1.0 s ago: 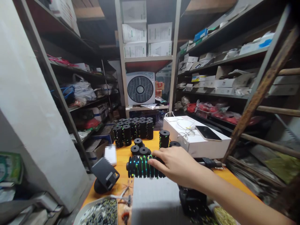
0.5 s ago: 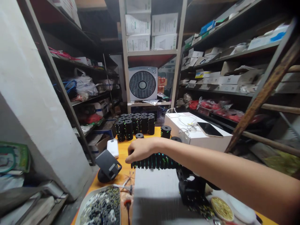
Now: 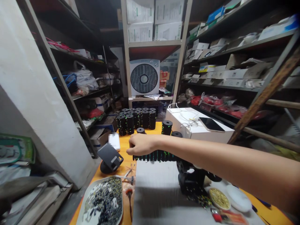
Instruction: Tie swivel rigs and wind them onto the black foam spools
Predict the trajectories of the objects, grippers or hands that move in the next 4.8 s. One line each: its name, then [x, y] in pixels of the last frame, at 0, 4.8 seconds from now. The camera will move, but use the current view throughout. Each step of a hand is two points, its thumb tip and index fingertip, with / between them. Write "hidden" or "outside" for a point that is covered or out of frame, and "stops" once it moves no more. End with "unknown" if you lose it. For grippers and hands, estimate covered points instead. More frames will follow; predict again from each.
left hand: [155, 176]/[160, 173] [109, 190]/[116, 190]

